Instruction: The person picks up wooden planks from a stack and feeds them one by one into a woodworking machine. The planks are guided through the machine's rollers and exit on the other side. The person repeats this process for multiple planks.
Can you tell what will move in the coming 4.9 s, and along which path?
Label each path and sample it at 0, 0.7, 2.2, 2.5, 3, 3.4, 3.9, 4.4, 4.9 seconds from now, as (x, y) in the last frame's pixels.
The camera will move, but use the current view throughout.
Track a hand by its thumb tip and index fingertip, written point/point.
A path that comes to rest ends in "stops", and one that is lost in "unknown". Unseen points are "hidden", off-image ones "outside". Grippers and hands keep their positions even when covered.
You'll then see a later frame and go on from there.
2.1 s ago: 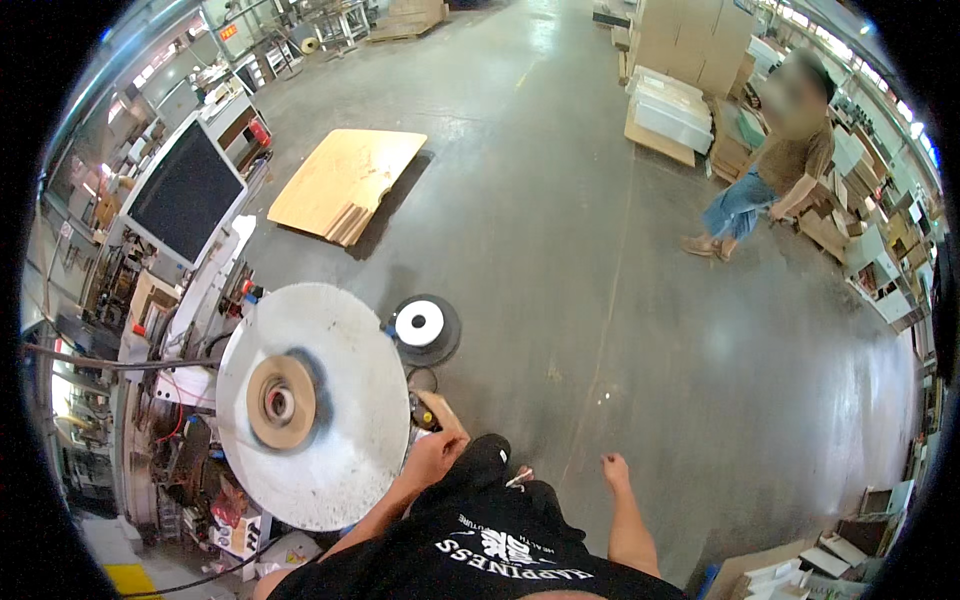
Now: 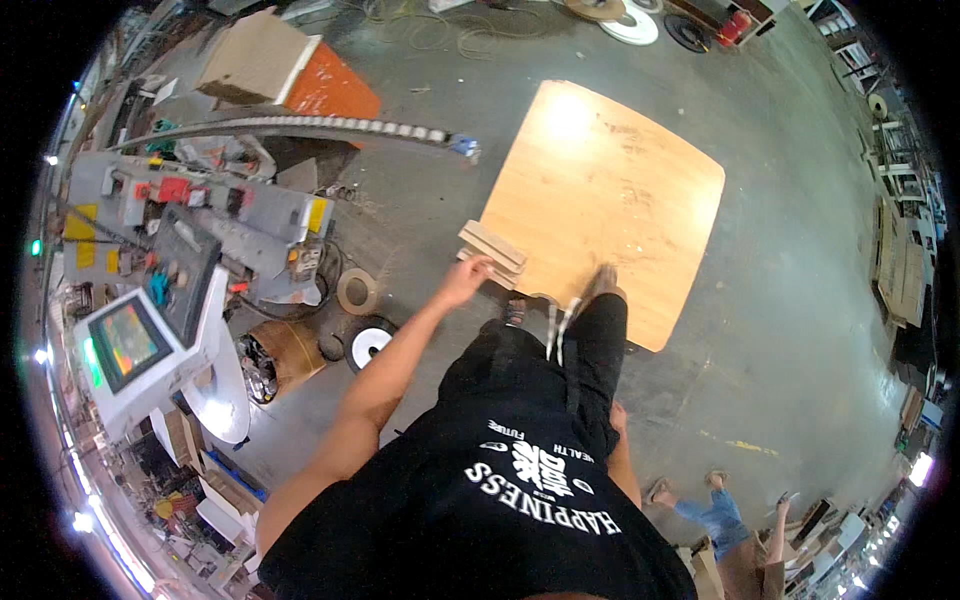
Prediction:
narrow wooden plank: hidden hidden (239, 41) (245, 38) (258, 32) (230, 121) (239, 195) (229, 208) (228, 214)
left hand: (491, 272)/(489, 262) (507, 232)/(495, 233) (275, 47)/(264, 61) (265, 40)/(244, 48) (264, 32)/(243, 34) (249, 122)/(232, 132) (253, 193)/(240, 209) (243, 204)/(235, 214) (256, 213)/(247, 222)
right hand: (602, 401)/(603, 397) (722, 158)/(716, 161) (325, 4)/(332, 9) (276, 6)/(280, 11) outside (280, 55)/(295, 64) (323, 57)/(323, 67) (314, 61)/(318, 71) (223, 189)/(235, 201)

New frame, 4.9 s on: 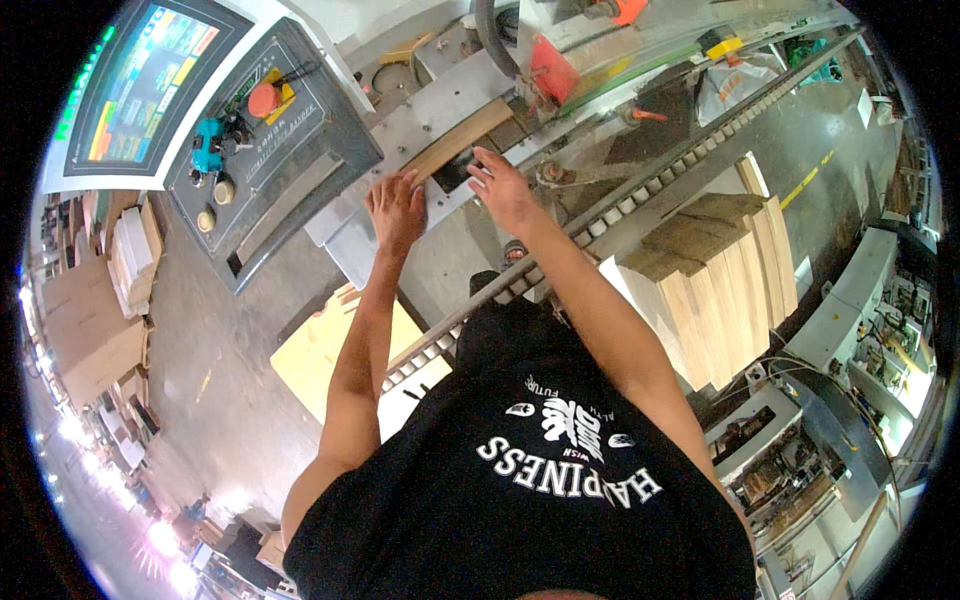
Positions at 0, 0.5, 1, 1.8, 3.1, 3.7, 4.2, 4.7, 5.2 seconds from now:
narrow wooden plank: (442, 150) (461, 139) (492, 114) hidden hidden hidden hidden hidden hidden
narrow wooden plank: (690, 330) (690, 330) (690, 330) (690, 330) (677, 340) (718, 388) (558, 269) (425, 183) (409, 173)
left hand: (421, 190)/(415, 173) (427, 190)/(430, 170) (459, 155)/(468, 134) (595, 232)/(597, 221) (582, 240)/(577, 229) (650, 333)/(676, 315) (514, 251)/(504, 223) (436, 179)/(414, 163) (402, 211)/(371, 198)
right hand: (492, 156)/(477, 153) (483, 143)/(477, 133) (508, 131)/(498, 122) (665, 380)/(662, 365) (658, 341)/(649, 326) (655, 344)/(651, 332) (628, 365)/(616, 351) (540, 243)/(530, 228) (460, 168)/(460, 154)

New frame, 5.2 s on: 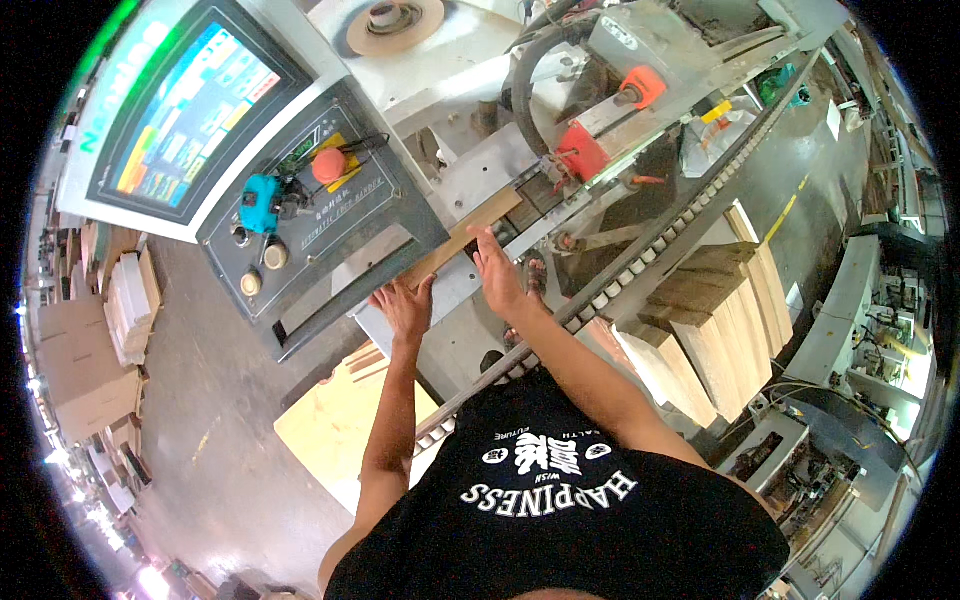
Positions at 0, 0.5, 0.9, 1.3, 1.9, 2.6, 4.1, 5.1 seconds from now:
narrow wooden plank: (454, 243) (479, 223) (498, 204) (517, 184) hidden hidden hidden hidden
narrow wooden plank: (682, 375) (682, 375) (682, 375) (682, 375) (678, 366) (486, 258) (501, 203) hidden
left hand: (427, 279)/(396, 265) (452, 265)/(430, 248) (478, 237)/(458, 220) (518, 194)/(493, 180) (534, 286)/(527, 279) (472, 286)/(459, 260) (475, 239)/(460, 226) (511, 283)/(497, 260)
right hand: (488, 238)/(483, 224) (530, 226)/(494, 217) (547, 202)/(522, 194) (562, 294)/(563, 279) (682, 394)/(701, 377) (520, 286)/(523, 248) (536, 207)/(525, 198) (665, 390)/(688, 373)

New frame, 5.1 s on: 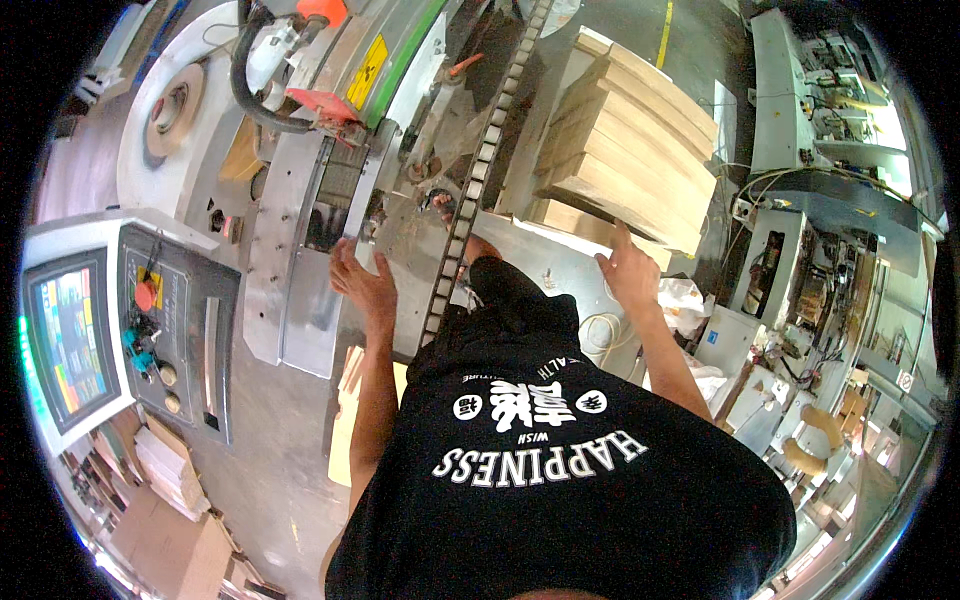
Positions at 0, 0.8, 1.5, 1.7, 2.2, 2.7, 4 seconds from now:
narrow wooden plank: (603, 234) (378, 246) (309, 242) (309, 253) (317, 217) (323, 178) hidden
left hand: (378, 250)/(350, 240) (388, 266)/(361, 248) (323, 259)/(295, 266) (322, 285)/(292, 293) (329, 262)/(300, 268) (336, 204)/(294, 201) (483, 249)/(471, 214)
right hand: (601, 255)/(616, 224) (424, 264)/(415, 226) (330, 217)/(323, 211) (328, 224)/(322, 216) (334, 192)/(325, 191) (358, 161)/(347, 163) (499, 236)/(487, 207)

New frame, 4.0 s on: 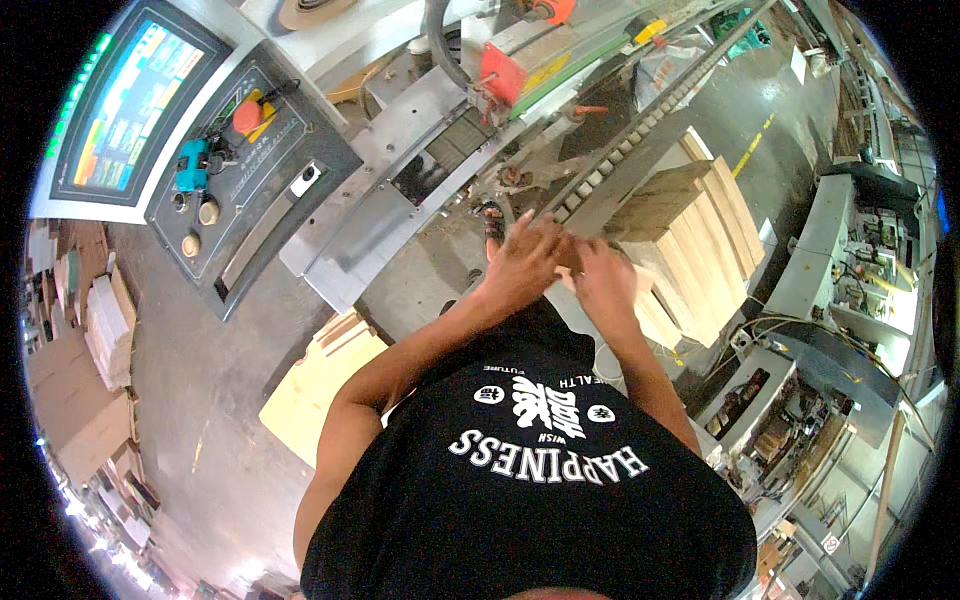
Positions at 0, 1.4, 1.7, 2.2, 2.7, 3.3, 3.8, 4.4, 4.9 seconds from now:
narrow wooden plank: (567, 255) (412, 167) (431, 149) (456, 124) hidden hidden hidden hidden hidden
narrow wooden plank: hidden (641, 291) (641, 291) (641, 291) (644, 300) (554, 254) (399, 183) (386, 183) (409, 159)
left hand: (556, 275)/(565, 241) (387, 209)/(360, 200) (412, 185)/(389, 159) (440, 146)/(420, 126) (413, 221)/(405, 206) (536, 269)/(551, 230) (392, 221)/(369, 205) (369, 236)/(336, 222) (386, 214)/(360, 203)
right hand: (577, 271)/(579, 243) (426, 175)/(426, 156) (460, 140)/(451, 133) (529, 239)/(534, 215) (634, 305)/(641, 289) (564, 273)/(573, 263) (450, 229)/(456, 204) (408, 191)/(413, 172) (430, 172)/(443, 158)

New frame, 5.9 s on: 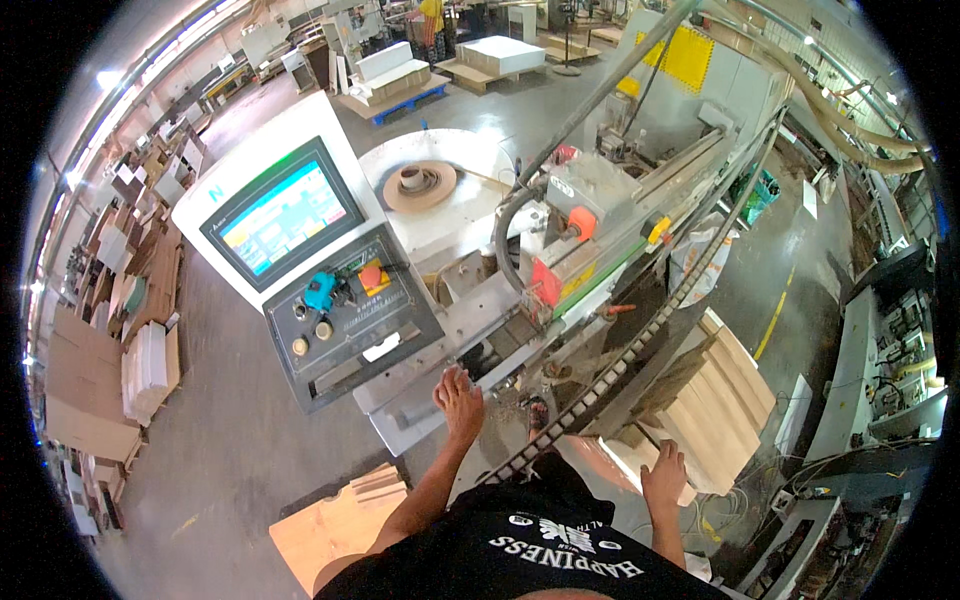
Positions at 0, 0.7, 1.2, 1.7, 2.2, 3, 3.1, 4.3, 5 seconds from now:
narrow wooden plank: (657, 463) (595, 437) (512, 418) (467, 368) (458, 359) (508, 325) (510, 325) hidden hidden
narrow wooden plank: hidden hidden hidden hidden hidden (660, 456) (660, 456) (566, 416) (460, 357)
left hand: (477, 389)/(464, 372) (540, 436)/(525, 410) (499, 441)/(486, 418) (455, 397)/(439, 380) (435, 393)/(409, 383) (493, 348)/(472, 324) (495, 347)/(475, 323) (540, 438)/(535, 410) (441, 388)/(414, 371)
right hand: (643, 470)/(664, 443) (610, 460)/(614, 434) (521, 418)/(511, 407) (485, 392)/(490, 375) (467, 370)/(467, 357) (505, 341)/(509, 328) (504, 349)/(508, 334) (565, 433)/(565, 412) (469, 367)/(472, 352)

